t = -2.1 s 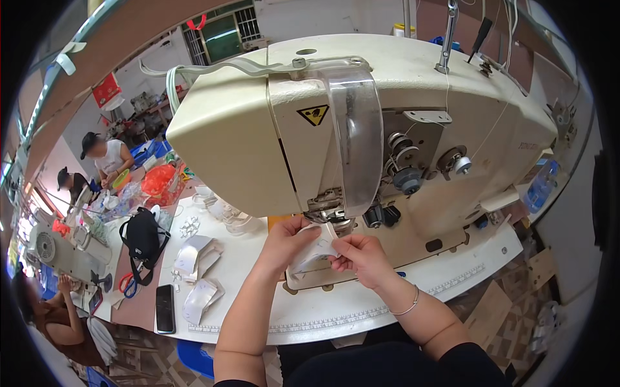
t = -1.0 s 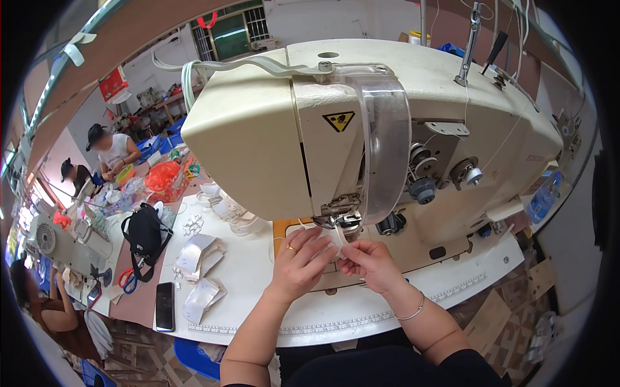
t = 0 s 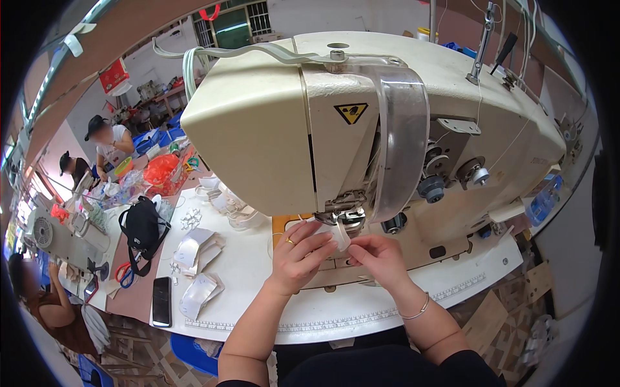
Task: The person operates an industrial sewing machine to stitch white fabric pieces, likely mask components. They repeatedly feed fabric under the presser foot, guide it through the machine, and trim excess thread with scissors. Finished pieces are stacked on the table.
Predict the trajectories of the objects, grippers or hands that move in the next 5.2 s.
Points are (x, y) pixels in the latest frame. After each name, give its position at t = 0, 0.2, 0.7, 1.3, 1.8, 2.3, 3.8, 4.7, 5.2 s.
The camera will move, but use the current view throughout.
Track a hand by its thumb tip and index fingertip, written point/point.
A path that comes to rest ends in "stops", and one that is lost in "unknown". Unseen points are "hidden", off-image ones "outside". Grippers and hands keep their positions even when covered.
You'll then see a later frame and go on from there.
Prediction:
white fabric piece: (331, 237) (332, 236) (325, 228) (317, 226) (310, 224) (317, 251) (341, 248) (334, 245) (333, 241)
left hand: (322, 246)/(333, 244) (321, 244)/(332, 241) (313, 227)/(320, 224) (313, 219)/(315, 218) (316, 238)/(327, 228) (312, 227)/(310, 219) (327, 238)/(325, 230) (328, 237)/(319, 215) (324, 229)/(315, 214)
right hand: (351, 248)/(349, 241) (352, 247)/(351, 238) (349, 247)/(348, 240) (355, 244)/(357, 238) (389, 222)/(387, 210) (369, 234)/(366, 228) (359, 244)/(356, 245) (348, 250)/(345, 249) (345, 249)/(344, 248)

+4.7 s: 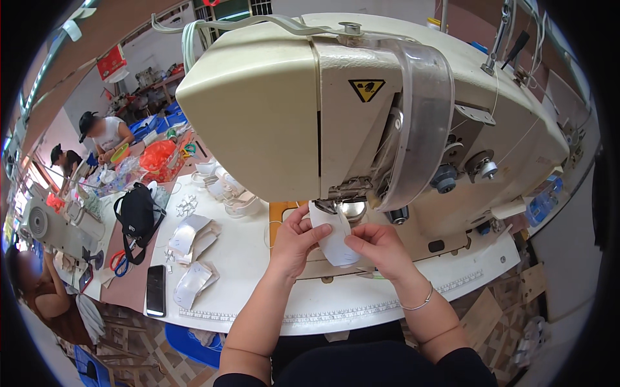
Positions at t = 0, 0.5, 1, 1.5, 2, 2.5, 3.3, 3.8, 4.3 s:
white fabric piece: (334, 235) (333, 231) (331, 230) (326, 222) (327, 218) (324, 217) (321, 217) (322, 214) (322, 212)
left hand: (328, 227)/(319, 203) (324, 218)/(314, 203) (340, 247)/(342, 241) (329, 230)/(329, 227) (326, 219)/(327, 217) (329, 221)/(326, 214) (328, 222)/(324, 213) (324, 213)/(323, 206) (321, 206)/(325, 201)
right hand: (348, 240)/(345, 240) (346, 239)/(344, 238) (349, 239)/(346, 240) (347, 230)/(344, 235) (357, 230)/(357, 230) (378, 217)/(383, 210) (351, 230)/(348, 220) (349, 232)/(345, 219) (351, 235)/(347, 221)

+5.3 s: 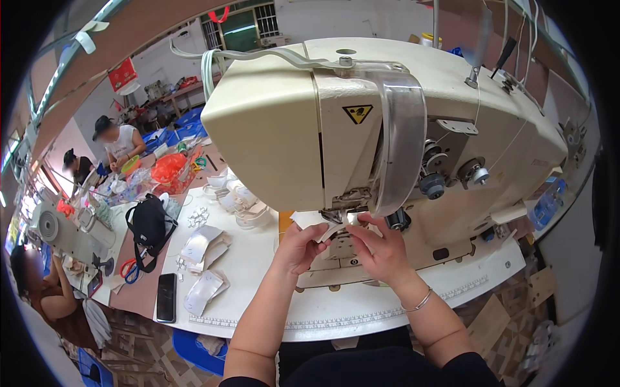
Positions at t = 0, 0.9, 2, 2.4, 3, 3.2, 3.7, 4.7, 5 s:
white fabric piece: (315, 224) (319, 245) (303, 224) (308, 224) (219, 255) (198, 284) (200, 294) stops
white fabric piece: hidden hidden hidden hidden hidden hidden (266, 226) (330, 246) (328, 242)
left hand: (323, 225)/(321, 219) (325, 253)/(334, 250) (318, 219)/(322, 225) (302, 232)/(301, 232) (237, 270)/(213, 247) (223, 299)/(196, 278) (259, 269)/(238, 252) (318, 247)/(304, 228) (326, 229)/(322, 228)
right hand: (357, 242)/(351, 229) (370, 233)/(375, 229) (354, 250)/(352, 252) (354, 258)/(352, 260) (354, 279)/(354, 280) (297, 270)/(293, 256) (270, 222)/(269, 212) (350, 244)/(349, 243) (348, 242)/(344, 249)

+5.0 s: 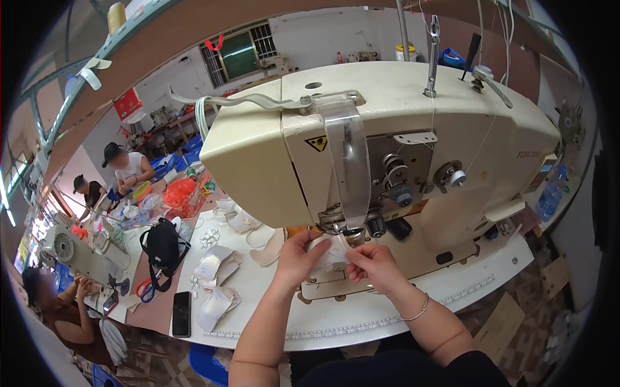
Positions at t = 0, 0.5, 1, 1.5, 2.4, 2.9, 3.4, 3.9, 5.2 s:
white fabric piece: (330, 254) (331, 255) (335, 250) (331, 246) (336, 237) (330, 249) (322, 262) (326, 263) (334, 266)
left hand: (328, 243)/(325, 242) (331, 241)/(327, 237) (329, 266)/(339, 257) (326, 260)/(336, 251) (321, 242)/(330, 239) (320, 237)/(323, 237) (322, 235)/(325, 232) (328, 239)/(330, 234) (328, 237)/(329, 234)
right hand: (349, 253)/(346, 260) (350, 253)/(347, 260) (353, 254)/(351, 260) (352, 252)/(347, 257) (358, 252)/(353, 245) (369, 243)/(376, 237) (393, 236)/(396, 220) (564, 139)/(556, 136) (532, 193)/(540, 184)

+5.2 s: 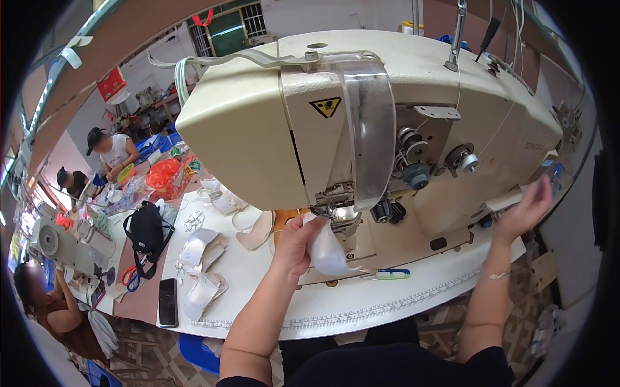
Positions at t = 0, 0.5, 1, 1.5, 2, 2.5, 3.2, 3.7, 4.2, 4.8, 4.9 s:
white fabric piece: (327, 250) (336, 248) (342, 244) (339, 241) (338, 238) (334, 237) (332, 236) (331, 234) (326, 227) (325, 222) (324, 223)
left hand: (321, 218)/(323, 214) (324, 222)/(325, 216) (326, 232)/(327, 225) (332, 235)/(323, 222) (326, 227)/(312, 212) (327, 234)/(312, 216) (332, 243)/(319, 228) (324, 231)/(315, 220) (326, 234)/(323, 229) (329, 224)/(326, 220) (328, 224)/(326, 219)
right hand: (534, 187)/(543, 179) (360, 236)/(360, 232) (354, 239)/(351, 240) (351, 237)/(350, 238) (346, 236)/(347, 241) (347, 245)/(346, 246) (348, 249)/(348, 249) (344, 237)/(342, 239) (344, 235)/(340, 242) (377, 217)/(385, 207) (383, 208)/(393, 197)

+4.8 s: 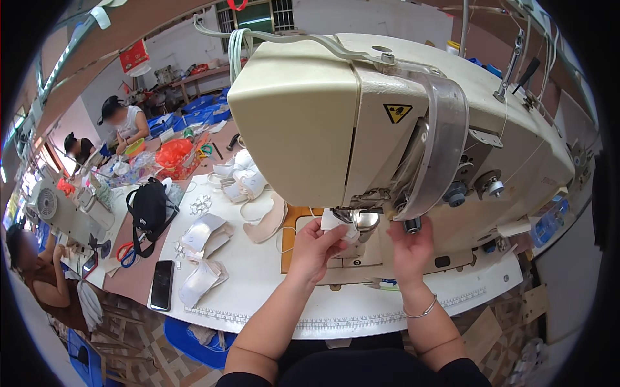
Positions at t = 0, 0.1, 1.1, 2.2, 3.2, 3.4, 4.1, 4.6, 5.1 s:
white fabric piece: (338, 225) (337, 226) (336, 226) (324, 223) (323, 236) (329, 242) (341, 239) (345, 236) (337, 231)
left hand: (343, 228)/(339, 223) (341, 227)/(339, 222) (340, 225)/(335, 218) (329, 226)/(329, 219) (328, 241)/(333, 241) (341, 250)/(347, 251) (340, 253)/(351, 234) (338, 254)/(351, 244) (332, 243)/(345, 237)
right hand: (391, 227)/(400, 218) (399, 219)/(410, 209) (359, 240)/(357, 229) (380, 232)/(384, 218) (373, 237)/(380, 224) (384, 226)/(395, 218) (573, 180)/(568, 175) (558, 202)/(553, 196) (512, 251)/(519, 244)

